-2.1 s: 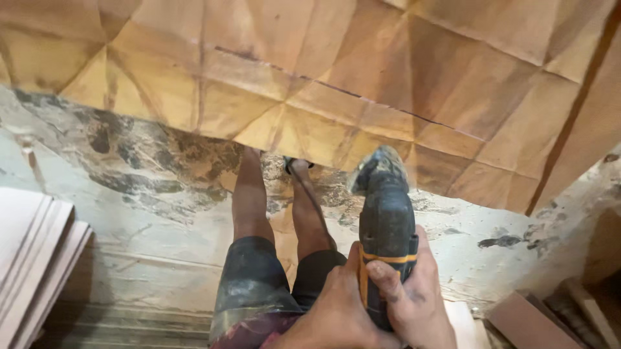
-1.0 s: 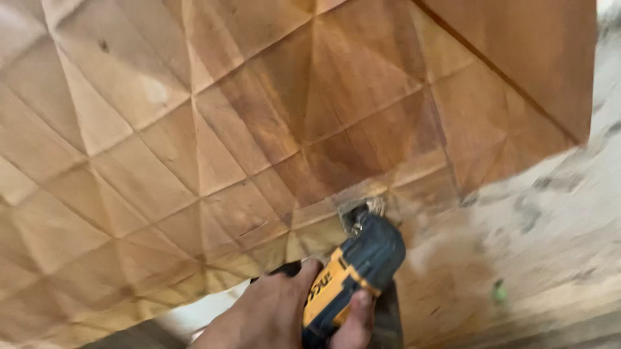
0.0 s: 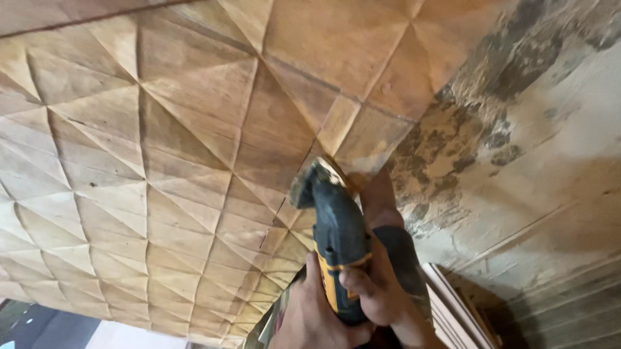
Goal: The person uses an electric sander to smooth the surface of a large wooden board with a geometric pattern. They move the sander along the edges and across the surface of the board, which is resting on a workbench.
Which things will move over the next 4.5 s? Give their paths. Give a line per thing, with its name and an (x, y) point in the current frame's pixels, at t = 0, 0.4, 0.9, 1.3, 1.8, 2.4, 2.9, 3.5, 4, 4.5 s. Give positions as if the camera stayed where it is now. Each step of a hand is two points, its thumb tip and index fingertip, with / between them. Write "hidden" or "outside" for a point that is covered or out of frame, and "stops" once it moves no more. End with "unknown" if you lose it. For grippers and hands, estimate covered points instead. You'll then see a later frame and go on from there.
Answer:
black and yellow electric sander: (340, 238) (342, 230) (346, 235) (358, 237) (370, 231) (382, 223) (375, 232) (380, 230) (387, 225) (397, 235)
left hand: (365, 326)/(334, 254) (396, 307)/(355, 248) (400, 313)/(359, 244) (398, 309)/(392, 271) (394, 318)/(375, 245) (419, 309)/(390, 244) (421, 316)/(380, 242) (414, 314)/(375, 245) (420, 310)/(380, 242) (435, 319)/(392, 249)
right hand: (349, 277)/(344, 236) (357, 274)/(346, 232) (358, 276)/(349, 239) (348, 283)/(375, 229) (357, 271)/(381, 231) (364, 263)/(388, 228) (363, 272)/(383, 230) (380, 264)/(390, 233) (391, 262)/(398, 234) (399, 266)/(406, 239)

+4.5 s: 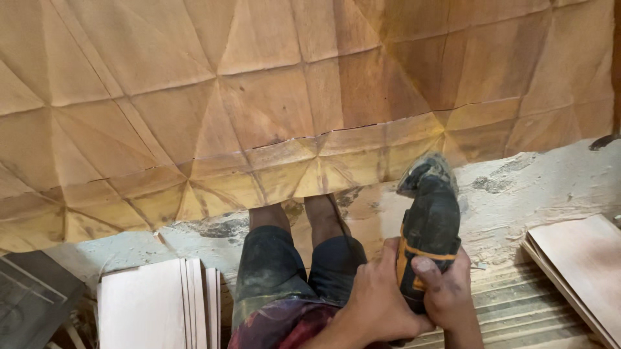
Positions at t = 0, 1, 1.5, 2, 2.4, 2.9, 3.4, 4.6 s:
black and yellow electric sander: (430, 231) (437, 241) (450, 224) (440, 220) (476, 227) (459, 216) (457, 216) (443, 200)
left hand: (435, 312)/(404, 240) (445, 327)/(414, 251) (470, 323)/(449, 261) (465, 313)/(445, 254) (476, 305)/(439, 223) (474, 291)/(434, 219) (470, 287)/(437, 218) (452, 276)/(431, 198)
right hand: (421, 257)/(419, 237) (417, 270)/(431, 243) (421, 258)/(456, 228) (423, 254)/(448, 226) (462, 264)/(455, 236) (458, 254)/(448, 226) (454, 254)/(446, 225) (431, 231)/(423, 209)

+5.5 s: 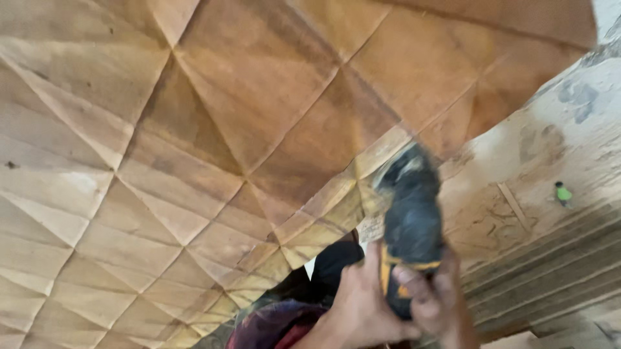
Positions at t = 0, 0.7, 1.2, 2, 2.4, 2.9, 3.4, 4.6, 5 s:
black and yellow electric sander: (412, 228) (409, 228) (391, 239) (393, 231) (396, 228) (393, 226) (391, 236) (452, 232) (458, 224)
left hand: (421, 320)/(391, 238) (407, 321)/(383, 233) (358, 329)/(352, 251) (364, 306)/(361, 236) (390, 300)/(383, 220) (370, 304)/(358, 232) (378, 322)/(365, 249) (522, 291)/(454, 231) (530, 288)/(455, 228)
right hand: (400, 269)/(401, 244) (392, 268)/(391, 246) (370, 269)/(378, 235) (363, 261)/(372, 222) (361, 262)/(373, 226) (359, 264)/(374, 230) (367, 268)/(375, 234) (474, 282)/(445, 220) (474, 277)/(446, 222)

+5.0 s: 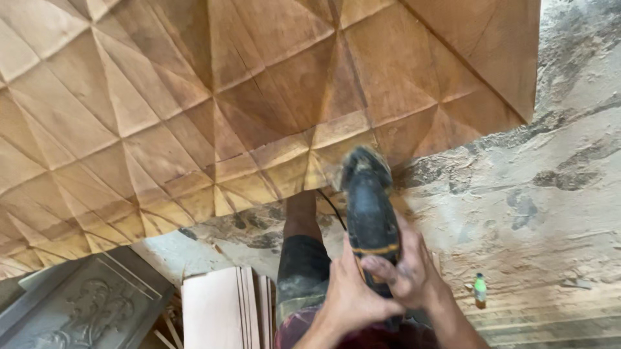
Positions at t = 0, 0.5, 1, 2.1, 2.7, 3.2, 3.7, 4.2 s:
black and yellow electric sander: (372, 221) (372, 218) (385, 222) (388, 214) (384, 217) (375, 208) (364, 218) (356, 218)
left hand: (404, 298)/(369, 229) (427, 289)/(381, 229) (447, 285)/(397, 229) (438, 287)/(401, 223) (444, 279)/(394, 222) (431, 279)/(385, 222) (376, 293)/(350, 226) (357, 292)/(339, 226)
right hand: (362, 261)/(363, 217) (369, 262)/(369, 214) (383, 259)/(376, 215) (400, 254)/(393, 206) (384, 258)/(380, 223) (371, 252)/(372, 210) (351, 259)/(351, 226) (341, 258)/(345, 222)

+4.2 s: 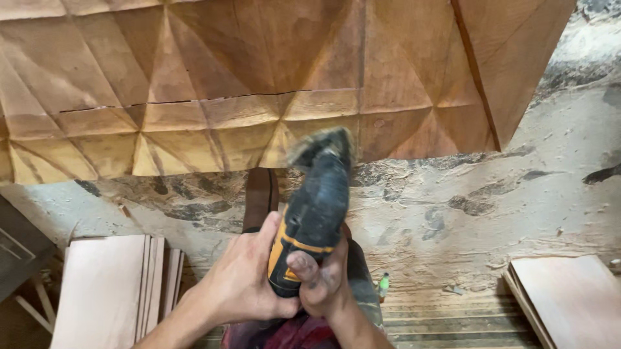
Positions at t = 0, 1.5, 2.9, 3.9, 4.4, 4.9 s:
black and yellow electric sander: (313, 213) (320, 211) (322, 211) (320, 216) (411, 274) (463, 266)
left hand: (298, 297)/(290, 218) (312, 295)/(303, 220) (315, 295)/(304, 218) (312, 303)/(299, 229) (363, 324)/(355, 251) (380, 285)/(373, 244)
right hand: (290, 258)/(299, 214) (307, 261)/(303, 225) (309, 257)/(304, 222) (308, 265)/(308, 224) (393, 311)/(382, 264) (465, 302)/(448, 247)

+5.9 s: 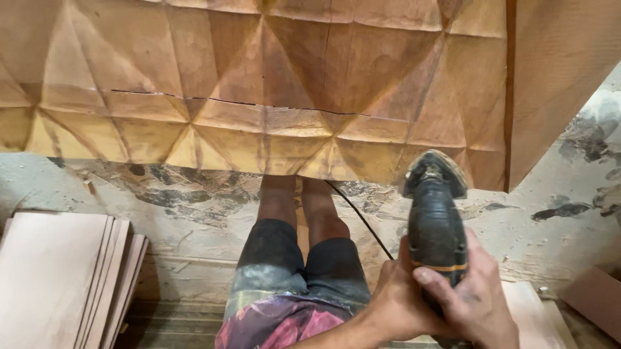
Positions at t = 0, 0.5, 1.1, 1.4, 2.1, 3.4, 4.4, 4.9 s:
black and yellow electric sander: (437, 233) (428, 226) (425, 226) (427, 227) (405, 315) outside outside hidden
left hand: (467, 323)/(430, 243) (452, 317)/(420, 244) (435, 311)/(416, 244) (433, 310)/(410, 241) outside/(385, 312) outside unknown
right hand: (417, 271)/(434, 229) (411, 268)/(427, 226) (401, 266)/(417, 232) (399, 263)/(415, 231) outside/(396, 303) outside outside outside

